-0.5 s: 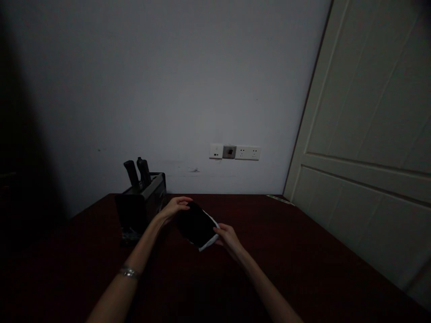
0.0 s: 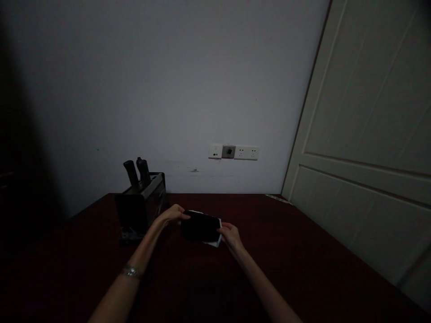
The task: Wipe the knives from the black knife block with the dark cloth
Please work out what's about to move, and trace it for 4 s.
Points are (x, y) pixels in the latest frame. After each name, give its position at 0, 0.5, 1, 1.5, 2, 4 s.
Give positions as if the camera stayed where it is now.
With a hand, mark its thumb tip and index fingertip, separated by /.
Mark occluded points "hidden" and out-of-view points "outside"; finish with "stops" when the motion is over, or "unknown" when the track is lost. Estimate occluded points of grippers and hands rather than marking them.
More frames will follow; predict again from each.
black knife block: (141, 208) (141, 208) (141, 208) (141, 208) (141, 208) (173, 199)
dark cloth with pale underside: (201, 228) (212, 229) (261, 241) (317, 282) stops
steel cleaver with black handle: (131, 173) (131, 173) (131, 173) (131, 173) (131, 173) (169, 163)
left hand: (192, 217)/(185, 219) (200, 218)/(199, 219) (247, 240)/(246, 227) (300, 278)/(302, 278) (291, 273)/(291, 256) (162, 171)/(175, 172)
right hand: (217, 229)/(220, 225) (229, 217)/(224, 220) (268, 223)/(267, 228) (321, 258)/(318, 252) (307, 254)/(301, 252) (186, 175)/(185, 170)

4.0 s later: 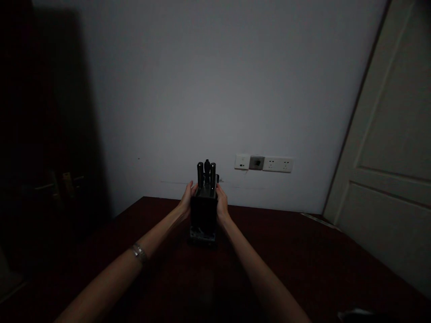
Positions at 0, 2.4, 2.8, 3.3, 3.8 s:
black knife block: (204, 211) (324, 241) stops
steel cleaver with black handle: (200, 174) (317, 198) stops
left hand: (195, 182)/(205, 183) (228, 212)/(232, 210) (214, 232)/(212, 227) (218, 242)/(216, 232) (216, 241)/(215, 231)
right hand: (216, 187)/(214, 181) (397, 232)/(389, 218) (261, 242)/(255, 231) (253, 245)/(250, 237) (252, 245)/(251, 237)

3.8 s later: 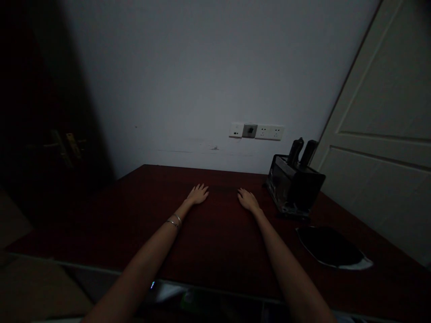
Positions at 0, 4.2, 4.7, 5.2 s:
black knife block: (294, 186) (175, 170) (171, 172) (167, 174)
steel cleaver with black handle: (294, 152) (170, 139) (165, 142) (160, 145)
left hand: (209, 193)/(208, 187) (171, 151)/(174, 153) unknown

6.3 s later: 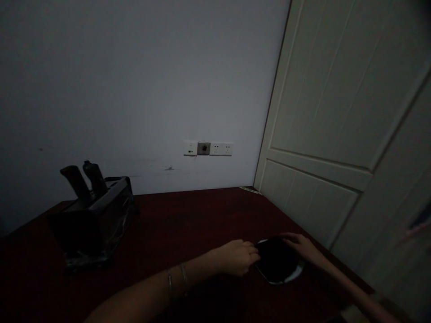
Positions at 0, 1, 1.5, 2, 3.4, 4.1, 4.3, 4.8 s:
dark cloth with pale underside: (278, 260) (173, 258) (59, 318) outside stops
steel cleaver with black handle: (75, 182) (75, 182) (75, 182) (75, 182) (71, 184) (50, 166) (32, 151) (34, 143)
left hand: (250, 268)/(259, 263) (139, 263)/(154, 261) outside outside (76, 186)/(82, 181) (41, 133)/(51, 130) (16, 107)/(30, 106) (11, 77)/(38, 84)

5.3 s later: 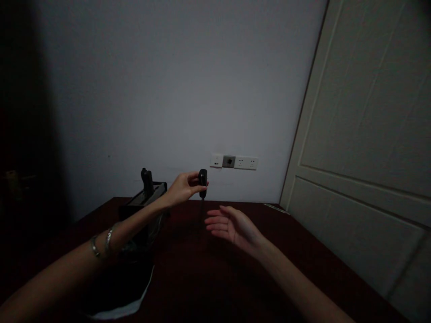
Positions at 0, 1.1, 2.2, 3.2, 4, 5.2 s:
dark cloth with pale underside: (118, 291) (118, 291) (126, 289) (223, 219) (227, 217) (223, 208)
steel cleaver with black handle: (203, 201) (221, 209) (223, 235) (222, 239) stops
left hand: (208, 189)/(208, 182) (221, 240)/(231, 235) (119, 279)/(111, 282) (222, 213)/(224, 206) (228, 228)/(233, 213) (227, 214)/(228, 201)
right hand: (220, 207)/(209, 214) (225, 209)/(219, 219) (231, 242)/(229, 248) (232, 244)/(228, 252) (232, 243)/(228, 254) (231, 247)/(229, 258)

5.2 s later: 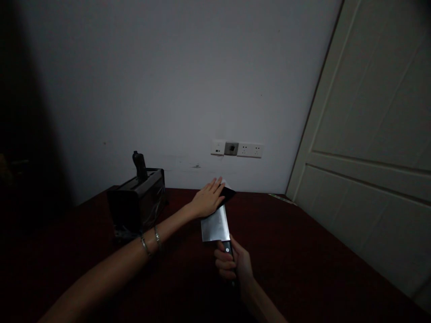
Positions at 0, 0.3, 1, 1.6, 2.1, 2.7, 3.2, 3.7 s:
dark cloth with pale underside: (222, 195) (236, 217) (222, 198) (232, 221) (235, 222) (227, 204) (224, 201) (227, 199)
steel cleaver with black handle: (216, 225) (222, 209) (220, 224) (222, 211) (220, 211) (220, 228) stops
left hand: (226, 202)/(227, 187) (233, 224)/(239, 204) (224, 208)/(228, 191) (227, 227)/(236, 207) (228, 228)/(238, 208) (227, 216)/(232, 196) (225, 212)/(229, 194) (227, 208)/(230, 190)

